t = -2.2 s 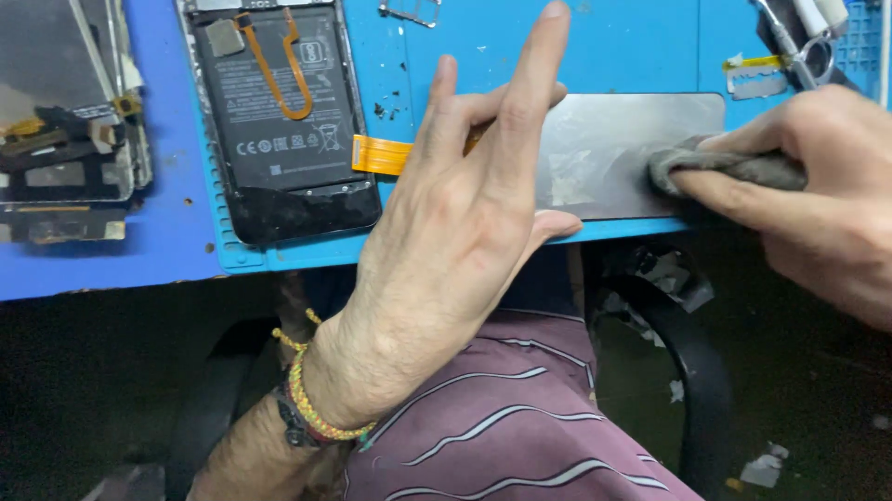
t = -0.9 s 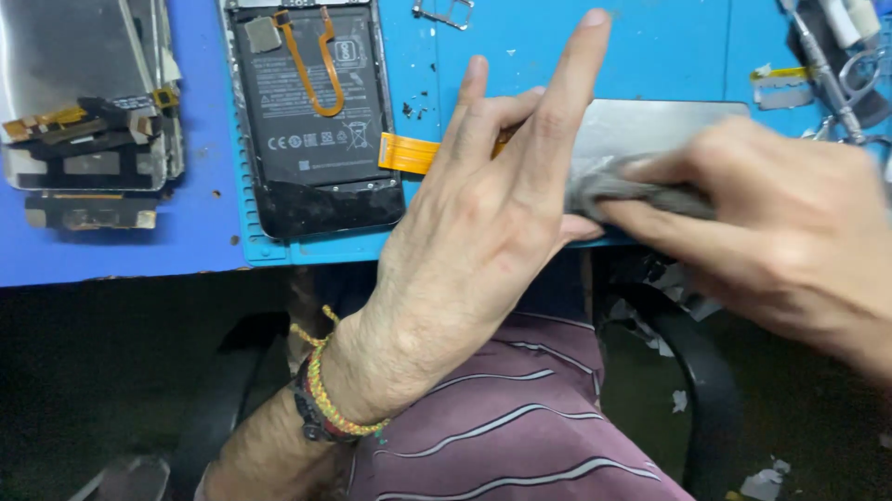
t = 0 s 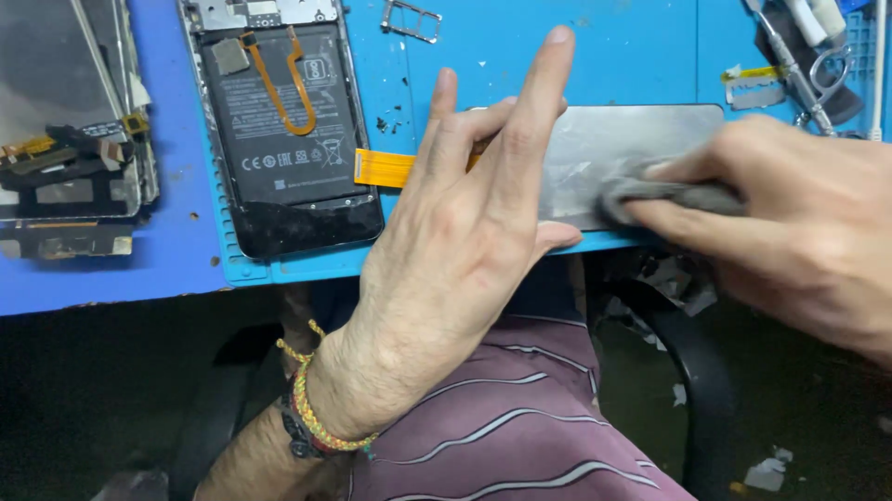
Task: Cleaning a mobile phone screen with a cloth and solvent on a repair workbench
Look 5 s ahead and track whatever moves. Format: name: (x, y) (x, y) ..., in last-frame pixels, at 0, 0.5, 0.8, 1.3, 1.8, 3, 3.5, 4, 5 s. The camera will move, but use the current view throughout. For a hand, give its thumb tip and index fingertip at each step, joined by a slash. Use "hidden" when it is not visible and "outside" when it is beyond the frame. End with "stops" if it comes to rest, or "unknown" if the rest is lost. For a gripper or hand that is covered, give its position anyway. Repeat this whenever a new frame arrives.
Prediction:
grey cleaning cloth: (666, 196) (673, 206) (676, 192) (655, 188) (638, 178) (664, 177) (621, 189) (620, 186) (613, 182)
phone screen panel with orange flex cable: (602, 167) (598, 169) (594, 169) (592, 167) (593, 157) (595, 160) (592, 161) (588, 162) (576, 150)
left hand: (581, 238)/(559, 62) (580, 241)/(559, 59) (583, 238)/(559, 63) (585, 237)/(565, 60) (585, 239)/(560, 58) (585, 238)/(562, 59) (590, 233)/(548, 54) (600, 238)/(532, 65) (539, 200)/(570, 70)
right hand: (703, 222)/(634, 196) (680, 236)/(656, 193) (690, 216)/(644, 185) (692, 216)/(621, 181) (687, 207)/(609, 177) (691, 197)/(624, 175) (661, 214)/(589, 186) (652, 195)/(579, 188) (617, 190)/(568, 187)

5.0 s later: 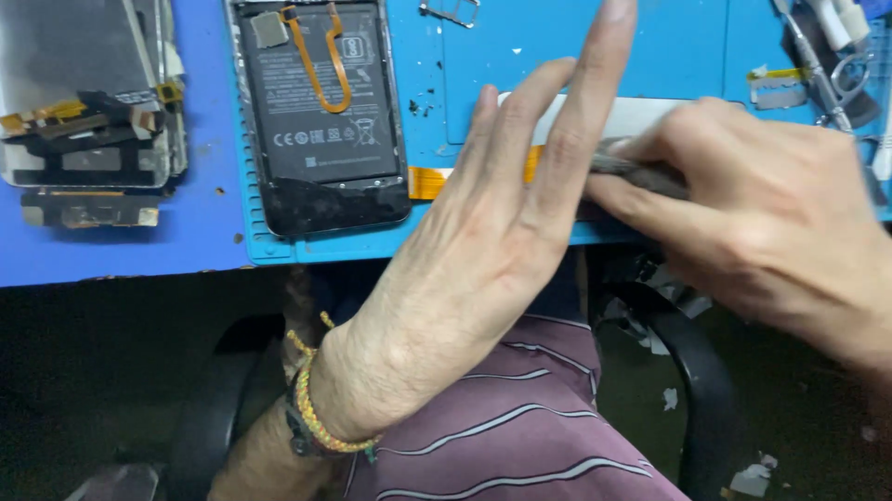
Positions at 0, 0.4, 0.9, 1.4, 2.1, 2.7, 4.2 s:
grey cleaning cloth: (638, 173) (688, 196) (673, 200) (685, 193) (700, 204) (624, 208) (634, 201)
phone screen panel with orange flex cable: (619, 134) (628, 160) (629, 152) (636, 154) (633, 158) (638, 151) (638, 152)
left hand: (571, 186)/(627, 48) (518, 167)/(617, 42) (504, 199)/(617, 43) (499, 208)/(620, 56) (501, 201)/(615, 56) (488, 232)/(617, 55) (520, 217)/(613, 62)
right hand: (641, 181)/(593, 176) (713, 230)/(656, 186) (725, 220)/(636, 199) (740, 216)/(646, 192) (746, 231)/(660, 200) (628, 224)/(597, 212) (633, 209)/(595, 203)

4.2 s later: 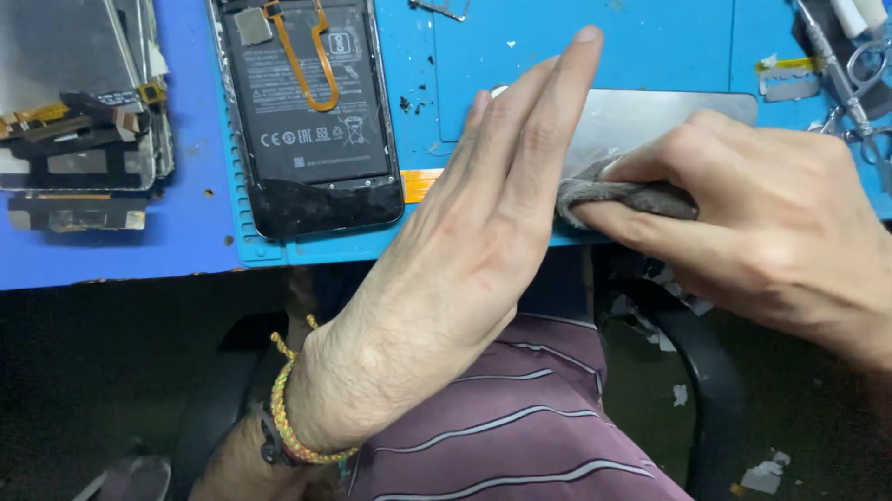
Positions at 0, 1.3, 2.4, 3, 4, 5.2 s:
grey cleaning cloth: (623, 196) (679, 209) (620, 188) (702, 196) (676, 189) (654, 188)
phone screen panel with orange flex cable: (622, 147) (608, 154) (612, 143) (636, 151) (620, 154) (597, 156)
left hand: (504, 216)/(591, 55) (523, 179)/(584, 43) (482, 209)/(581, 34) (461, 236)/(603, 33) (515, 202)/(592, 43) (534, 175)/(580, 42)
right hand: (623, 205)/(583, 200) (673, 241)/(643, 192) (635, 193)/(580, 192) (749, 218)/(653, 202) (726, 207)/(629, 199) (692, 214)/(610, 199)

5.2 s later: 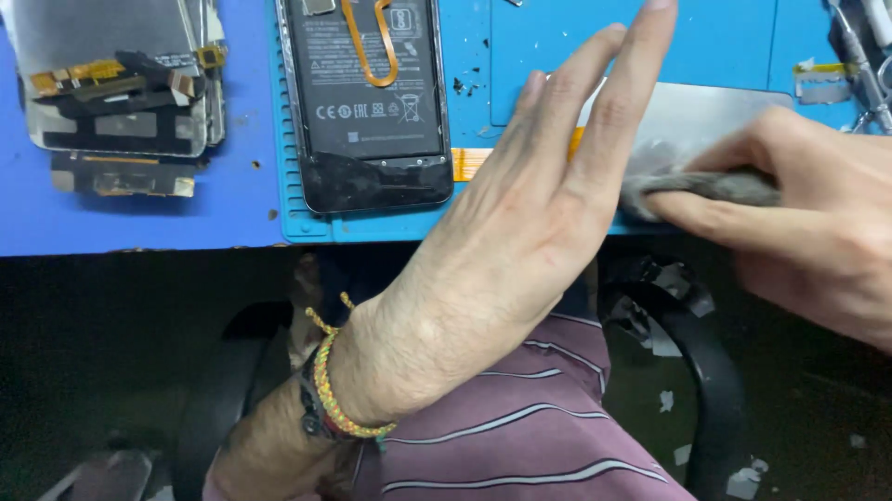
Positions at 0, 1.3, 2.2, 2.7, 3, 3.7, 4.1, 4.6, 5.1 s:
grey cleaning cloth: (694, 186) (743, 205) (737, 199) (764, 193) (704, 190) (705, 177) (701, 171) (693, 163) (710, 180)
phone screen panel with orange flex cable: (663, 142) (668, 145) (669, 148) (672, 145) (675, 140) (675, 139) (678, 138) (681, 131) (681, 144)
left hand: (589, 162)/(668, 25) (600, 138)/(682, 36) (503, 222)/(661, 36) (510, 200)/(663, 27) (564, 172)/(667, 18) (559, 141)/(669, 20) (566, 152)/(674, 19) (571, 145)/(680, 19) (573, 160)/(678, 13)
right hand: (729, 214)/(652, 194) (692, 210)/(708, 211) (778, 228)/(694, 198) (801, 216)/(714, 195) (733, 219)/(662, 189) (700, 208)/(685, 157) (712, 187)/(662, 167) (710, 178)/(656, 159) (706, 199)/(671, 177)

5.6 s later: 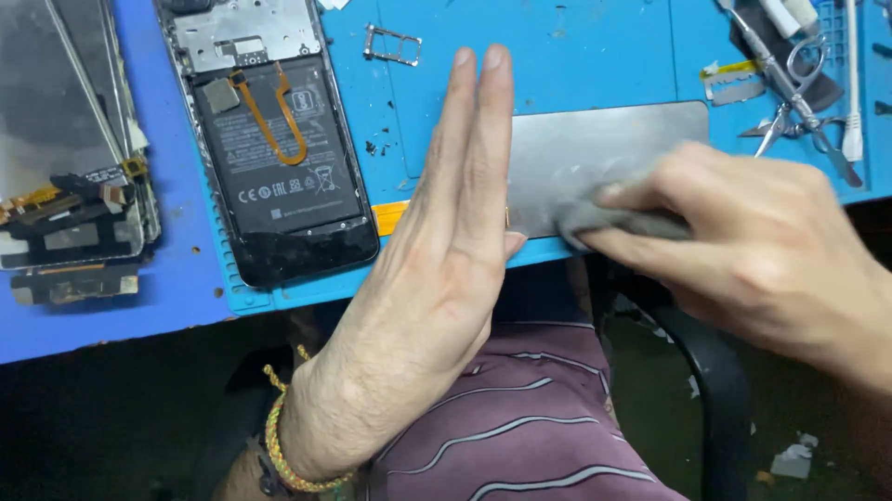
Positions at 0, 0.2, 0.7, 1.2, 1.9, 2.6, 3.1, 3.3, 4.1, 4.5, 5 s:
grey cleaning cloth: (620, 221) (594, 182) (637, 176) (671, 202) hidden hidden hidden hidden hidden hidden hidden
razor blade with yellow tape: (733, 82) (733, 82) (733, 82) (733, 82) (733, 82) (733, 82) (733, 82) (733, 82) (737, 97) outside (818, 24)
left hand: (509, 234)/(498, 76) (518, 237)/(507, 74) (516, 233)/(508, 73) (508, 239)/(511, 75) (571, 239)/(566, 87) (551, 249)/(547, 123) (568, 243)/(569, 116) (572, 238)/(573, 116) (567, 240)/(567, 129) (553, 240)/(547, 126) (564, 244)/(554, 121)
right hand: (625, 241)/(585, 229) (611, 177)/(565, 194) (646, 193)/(597, 177) (704, 227)/(627, 197) (831, 235)/(817, 189) (472, 44)/outside outside outside (751, 121)/(755, 65) (834, 1)/outside (687, 52)/(812, 88)

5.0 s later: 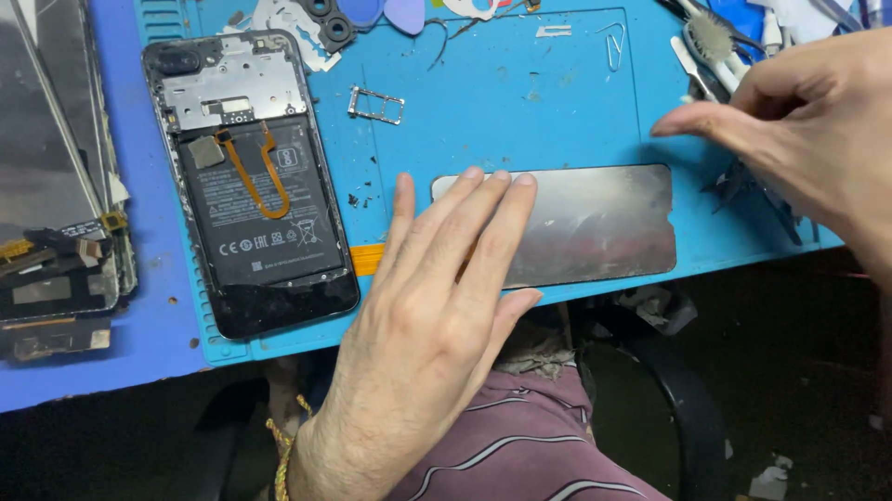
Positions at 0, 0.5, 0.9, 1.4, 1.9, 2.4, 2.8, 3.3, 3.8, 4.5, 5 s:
razor blade with yellow tape: (759, 92) (741, 130) (727, 160) (614, 191) (565, 238) (551, 226) (545, 222) (543, 224) (545, 227) (543, 225) (583, 175)
left hand: (539, 296)/(527, 188) (537, 297)/(520, 180) (537, 303)/(496, 164) (534, 308)/(495, 169) (536, 304)/(493, 172) (517, 260)/(487, 171) (530, 282)/(479, 169) (525, 285)/(464, 168) (492, 246)/(451, 160) (506, 261)/(446, 159) (528, 295)/(443, 159)
right hand: (647, 116)/(755, 154) (704, 82)/(709, 135) (745, 165)/(720, 142) (635, 192)/(618, 143) (587, 255)/(560, 235) (579, 270)/(549, 238) (578, 262)/(538, 228) (576, 259)/(539, 230) (572, 257)/(542, 231) (570, 263)/(539, 234) (587, 218)/(577, 184)

